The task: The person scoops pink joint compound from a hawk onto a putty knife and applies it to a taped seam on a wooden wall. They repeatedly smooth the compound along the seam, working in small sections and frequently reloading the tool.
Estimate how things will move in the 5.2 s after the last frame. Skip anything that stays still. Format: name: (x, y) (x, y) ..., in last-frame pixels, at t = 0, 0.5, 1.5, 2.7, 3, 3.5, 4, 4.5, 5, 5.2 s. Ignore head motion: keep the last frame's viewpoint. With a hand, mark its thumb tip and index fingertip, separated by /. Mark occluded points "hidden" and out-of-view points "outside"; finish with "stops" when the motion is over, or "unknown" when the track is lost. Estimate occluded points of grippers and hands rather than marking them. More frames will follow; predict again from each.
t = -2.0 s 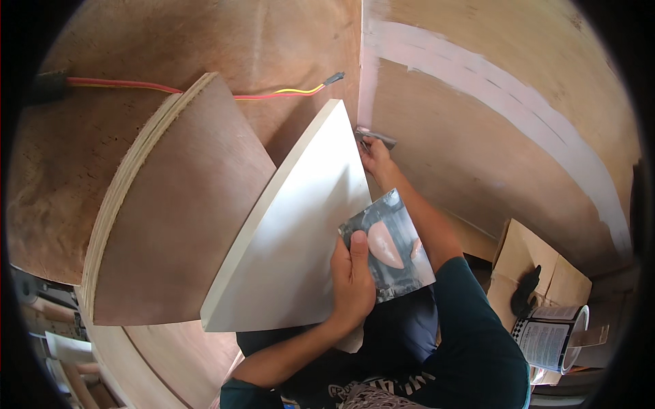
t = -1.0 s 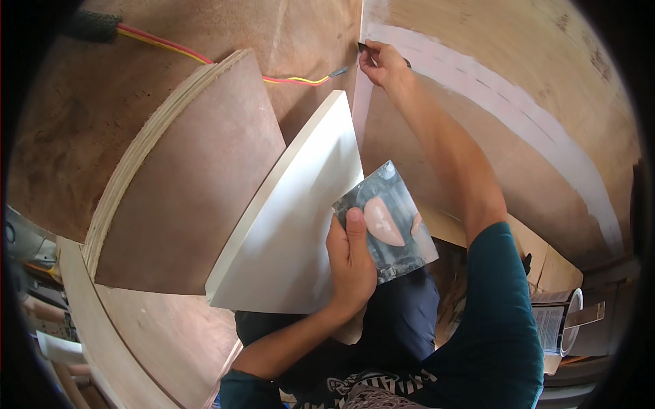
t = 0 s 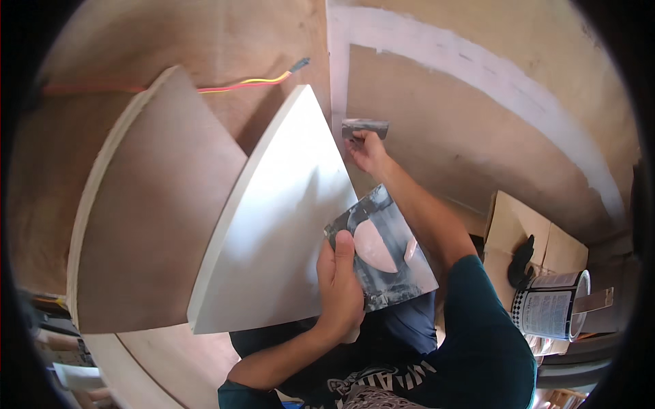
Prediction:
metal plate with pink compound: (381, 248) (371, 265) (366, 269) (380, 241) (378, 242) (373, 240) (374, 240) (366, 224) (386, 124) (391, 127)
flat metal putty scraper: (365, 129) (347, 176) (326, 176) (332, 104) (337, 82) (342, 42) (332, 10) outside (461, 125) (456, 122)
left hand: (338, 233)/(357, 225) (335, 248)/(348, 246) (332, 258)/(339, 259) (347, 230)/(365, 223) (345, 231)/(366, 221) (341, 232)/(359, 218) (340, 231)/(360, 216) (325, 212)/(354, 203) (348, 114)/(365, 109) (341, 109)/(362, 98)
right hand: (354, 132)/(353, 127) (337, 178)/(338, 174) (316, 175)/(318, 174) (324, 100)/(328, 99) (324, 77)/(329, 76) (328, 33)/(330, 36) outside outside (462, 137)/(452, 93) (479, 145)/(442, 109)

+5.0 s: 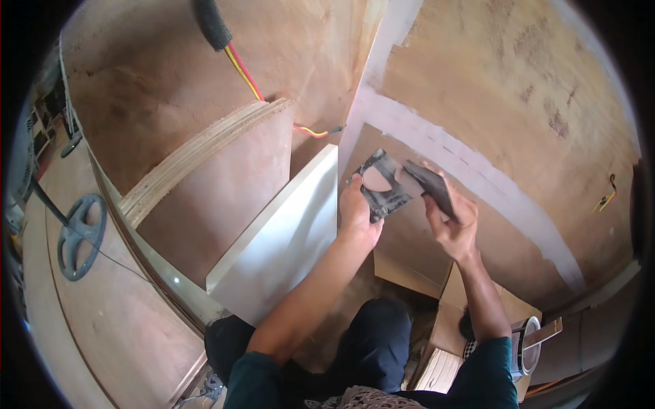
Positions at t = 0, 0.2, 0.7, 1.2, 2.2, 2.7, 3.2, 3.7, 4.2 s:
metal plate with pink compound: (380, 185) (385, 186) (385, 195) (405, 207) (433, 220) (435, 221) (429, 212) stops
flat metal putty scraper: (431, 188) (428, 189) (450, 193) (455, 144) (359, 129) (357, 127) (389, 146) (390, 68) (365, 120)
left hand: (356, 172)/(368, 172) (357, 166)/(370, 163) (372, 158)/(383, 170) (382, 168)/(390, 196) (409, 188)/(430, 199) (408, 190)/(431, 198) (394, 181)/(419, 187) stops
right hand: (430, 197)/(429, 167) (442, 207)/(421, 178) (449, 218)/(439, 202) (460, 153)/(455, 142) (370, 141)/(355, 137) (366, 139)/(355, 135) (401, 154)/(391, 144) (387, 82)/(377, 60) (358, 133)/(354, 116)

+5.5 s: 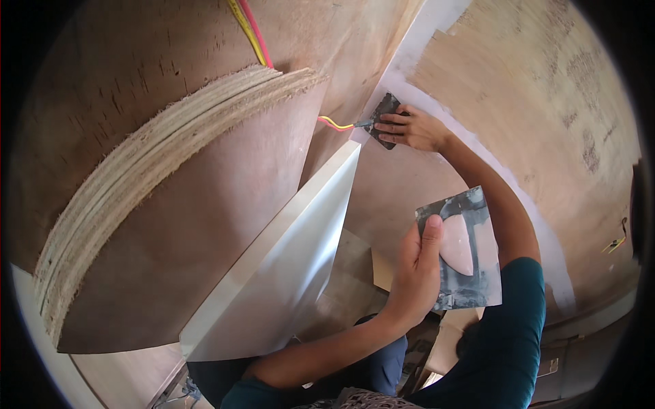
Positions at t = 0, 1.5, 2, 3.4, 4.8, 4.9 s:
metal plate with pink compound: (460, 249) (461, 249) (457, 252) (396, 199) (353, 280) (352, 280)
flat metal putty scraper: (388, 121) (387, 121) (363, 153) (432, 192) (304, 208) (305, 205)
left hand: (434, 220)/(452, 224) (426, 210)/(451, 227) (424, 215)/(436, 240) (361, 171)/(376, 165) (329, 265)/(333, 266) (327, 265)/(333, 267)
right hand: (398, 140)/(383, 135) (376, 133)/(376, 112) (352, 163)/(351, 144) (449, 209)/(427, 185) (308, 206)/(306, 205) (309, 203)/(307, 202)

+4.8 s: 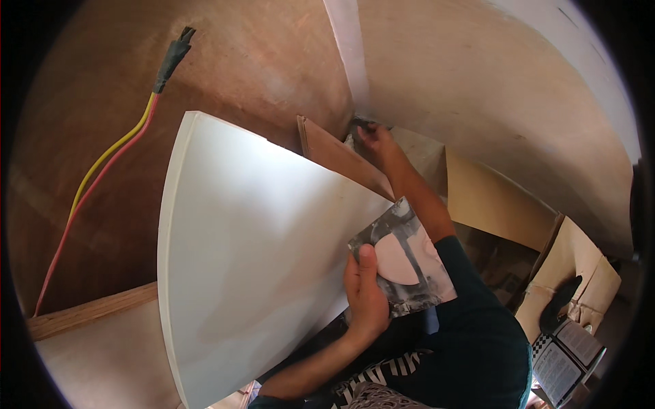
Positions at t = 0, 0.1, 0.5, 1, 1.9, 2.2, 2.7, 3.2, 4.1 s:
metal plate with pink compound: (402, 258) (401, 257) (404, 258) (407, 253) (406, 251) (408, 253) (406, 250) (418, 228) (466, 231)
flat metal putty scraper: (365, 126) (364, 123) (372, 105) (381, 74) outside outside outside hidden (500, 220)
left hand: (362, 247)/(377, 236) (361, 248)/(378, 237) (362, 249)/(379, 235) (366, 246)/(383, 226) (359, 240)/(389, 225) (364, 242)/(387, 220) (363, 240)/(386, 220) (375, 199)/(406, 191) (472, 212)/(482, 180)
right hand: (369, 123)/(366, 121) (368, 119)/(366, 118) (374, 104)/(374, 104) (380, 71)/(382, 71) outside outside outside unknown

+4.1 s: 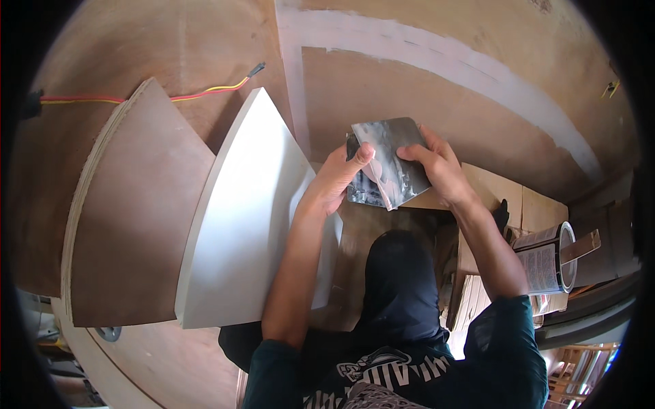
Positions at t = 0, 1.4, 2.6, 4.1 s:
metal plate with pink compound: (375, 180) (372, 120) (353, 123) (374, 145)
flat metal putty scraper: (394, 160) (404, 104) (447, 104) (448, 135)
left hand: (365, 145)/(376, 152) (373, 136)/(369, 104) (296, 108)/(328, 98) (353, 105)/(371, 110)
right hand: (402, 150)/(397, 133) (415, 107)/(429, 90) (458, 105)/(452, 95) (450, 178)/(428, 152)

